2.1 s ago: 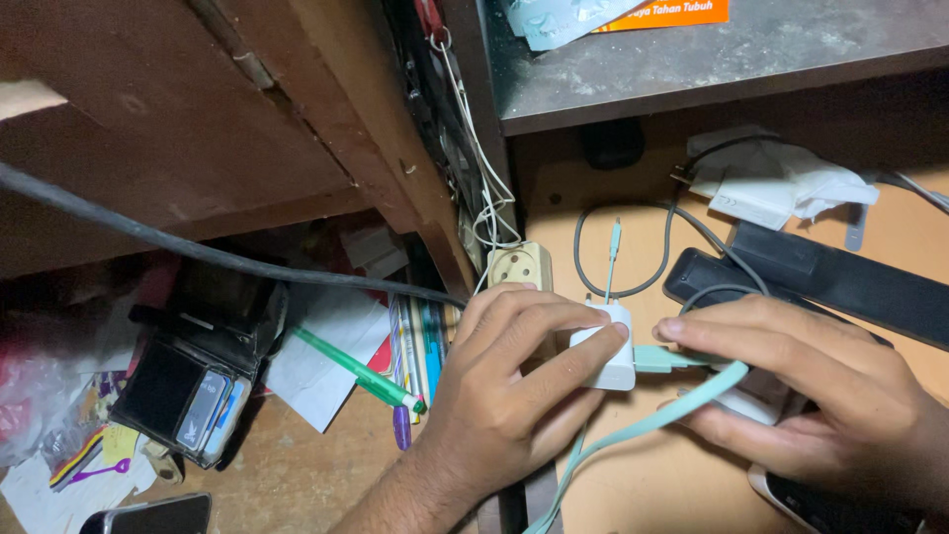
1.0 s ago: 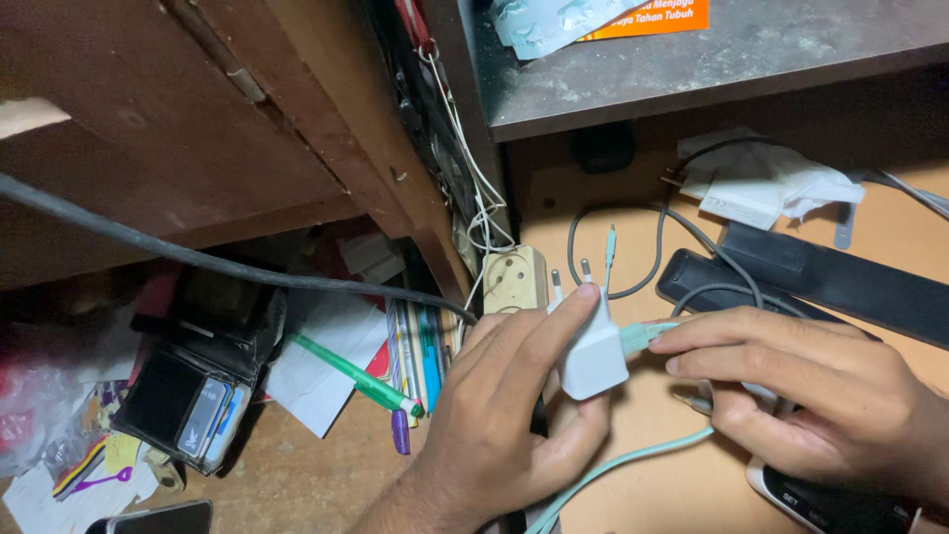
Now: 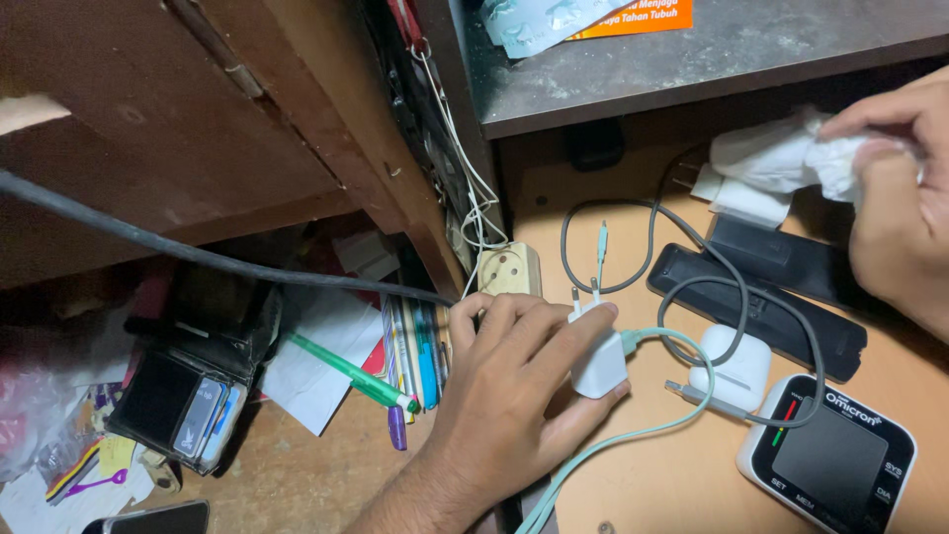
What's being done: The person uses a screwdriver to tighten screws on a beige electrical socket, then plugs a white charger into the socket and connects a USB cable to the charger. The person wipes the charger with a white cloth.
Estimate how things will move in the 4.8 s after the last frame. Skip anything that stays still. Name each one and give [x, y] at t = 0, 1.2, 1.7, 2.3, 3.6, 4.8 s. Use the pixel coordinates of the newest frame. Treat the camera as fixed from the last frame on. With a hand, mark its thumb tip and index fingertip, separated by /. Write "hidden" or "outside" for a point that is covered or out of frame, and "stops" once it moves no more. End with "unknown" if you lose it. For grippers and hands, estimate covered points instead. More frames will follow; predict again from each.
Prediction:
mint green USB cable: [635, 435] [528, 508] stops
white cloth wipe: [801, 157] [744, 271] [702, 377] [645, 394] [639, 399] [674, 376]
left hand: [620, 396]/[607, 313] [616, 381]/[581, 283] [621, 417]/[609, 311] [622, 374]/[624, 313] [571, 358]/[596, 339] [556, 353]/[535, 256]
right hand: [883, 144]/[843, 138] [804, 261]/[787, 233] [722, 355]/[702, 272] [688, 370]/[669, 270] [744, 340]/[672, 323] [743, 318]/[744, 197]

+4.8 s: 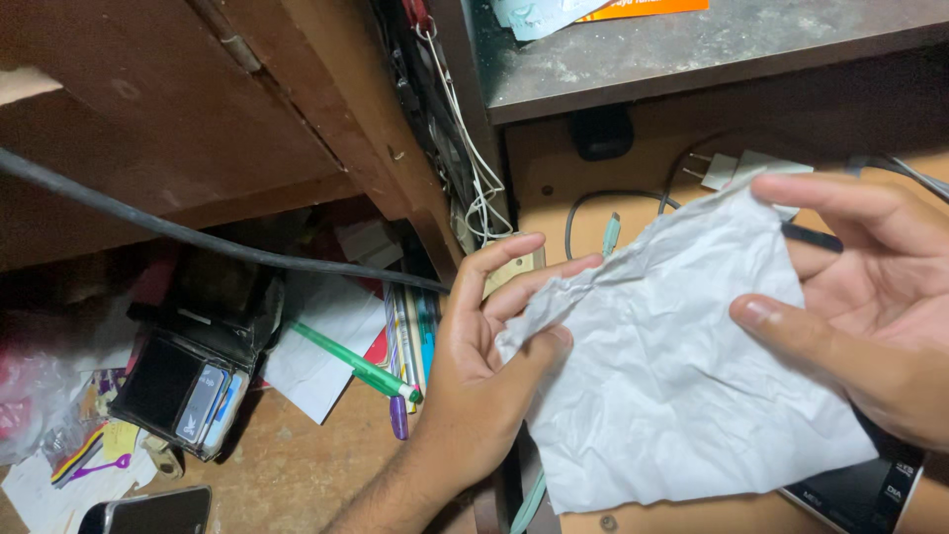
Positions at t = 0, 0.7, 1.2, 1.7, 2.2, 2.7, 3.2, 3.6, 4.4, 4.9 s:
white cloth wipe: [682, 363] [658, 308] [733, 301] [646, 325] [633, 318] [666, 308] [660, 341] [647, 346] [643, 350] [645, 323]
left hand: [561, 342]/[541, 244] [528, 282]/[545, 270] [498, 359]/[590, 278] [542, 319]/[575, 299] [528, 297]/[551, 251] [545, 340]/[570, 302] [561, 330]/[576, 287] [552, 332]/[563, 327] [567, 354]/[579, 336] [574, 363]/[582, 305]
right hand: [752, 309]/[755, 184] [757, 243]/[706, 236] [762, 364]/[746, 313] [765, 309]/[770, 193] [725, 335]/[731, 165] [748, 294]/[710, 188] [755, 278]/[716, 266] [750, 283]/[728, 320] [733, 337]/[713, 309] [740, 295]/[726, 262]

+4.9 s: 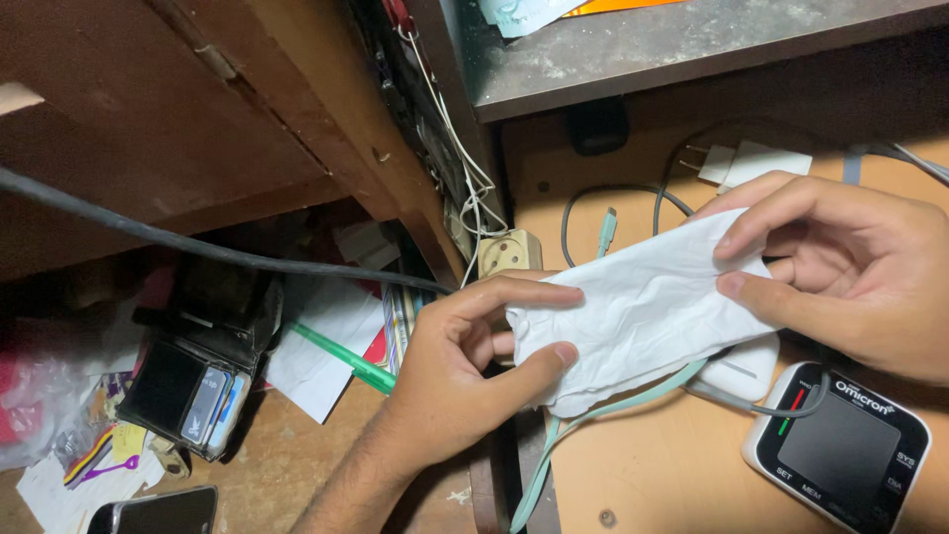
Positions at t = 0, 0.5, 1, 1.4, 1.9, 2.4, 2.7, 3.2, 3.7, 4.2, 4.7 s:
white cloth wipe: [641, 314] [652, 302] [664, 292] [655, 290] [651, 279] [647, 246] [597, 319] [638, 350] [645, 380] [673, 381] [683, 317]
left hand: [570, 355]/[576, 297] [576, 374]/[567, 290] [510, 304]/[528, 293] [551, 330]/[529, 265] [570, 358]/[546, 251] [617, 427]/[591, 303] [620, 374]/[596, 311] [595, 381]/[613, 341] [626, 428]/[630, 342] [654, 431]/[666, 361] [577, 351]/[590, 307]
right hand: [737, 284]/[723, 251] [749, 277]/[723, 252] [768, 280]/[701, 235] [764, 283]/[699, 231] [724, 275]/[712, 223] [724, 332]/[735, 273] [694, 488]/[650, 436] [699, 429]/[677, 383] [696, 422]/[700, 372] [681, 384]/[724, 331] [738, 311]/[725, 281]

